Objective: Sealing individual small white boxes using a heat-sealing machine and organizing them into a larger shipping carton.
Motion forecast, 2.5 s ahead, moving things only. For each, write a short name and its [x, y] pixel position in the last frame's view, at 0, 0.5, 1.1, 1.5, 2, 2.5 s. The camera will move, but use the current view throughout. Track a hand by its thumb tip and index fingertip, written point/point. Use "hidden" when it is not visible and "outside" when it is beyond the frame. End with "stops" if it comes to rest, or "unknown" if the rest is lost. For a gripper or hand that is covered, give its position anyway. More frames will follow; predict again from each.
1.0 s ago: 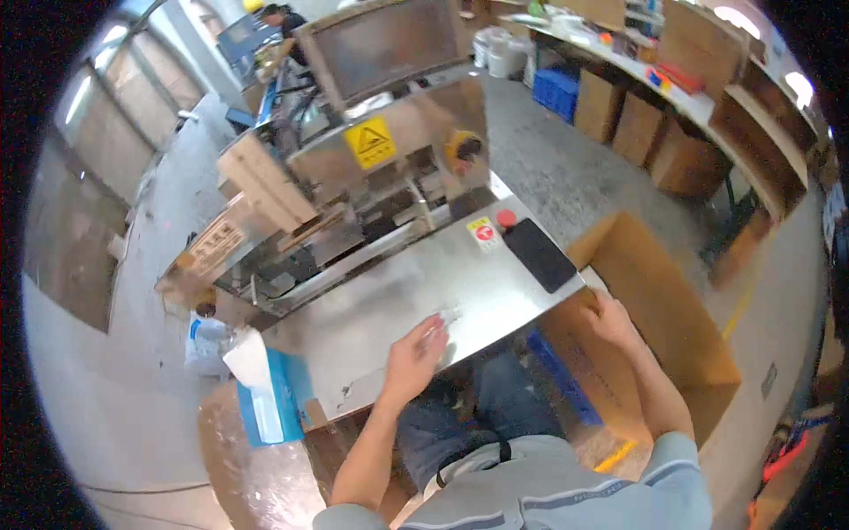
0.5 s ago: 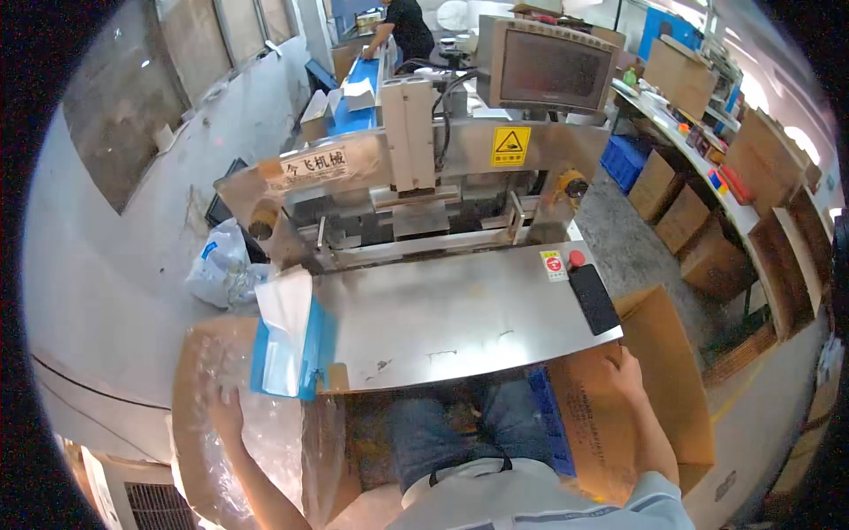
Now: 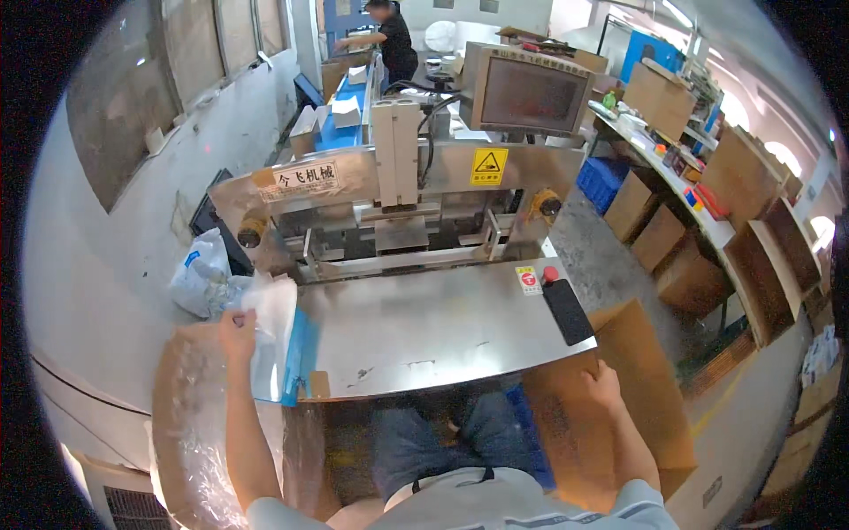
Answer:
clear plastic sleeve: [247, 294] [309, 295] [452, 422] [450, 408] [451, 407] [432, 336]
left hand: [260, 313]/[249, 315] [295, 318]/[297, 316] [441, 413]/[432, 424] [457, 414]/[464, 393] [430, 410]/[427, 406] [404, 325]/[398, 330]
right hand: [590, 376]/[598, 367] [572, 359]/[586, 339] [471, 405]/[476, 400] [460, 417]/[462, 409] [480, 426]/[481, 420] [472, 326]/[474, 328]

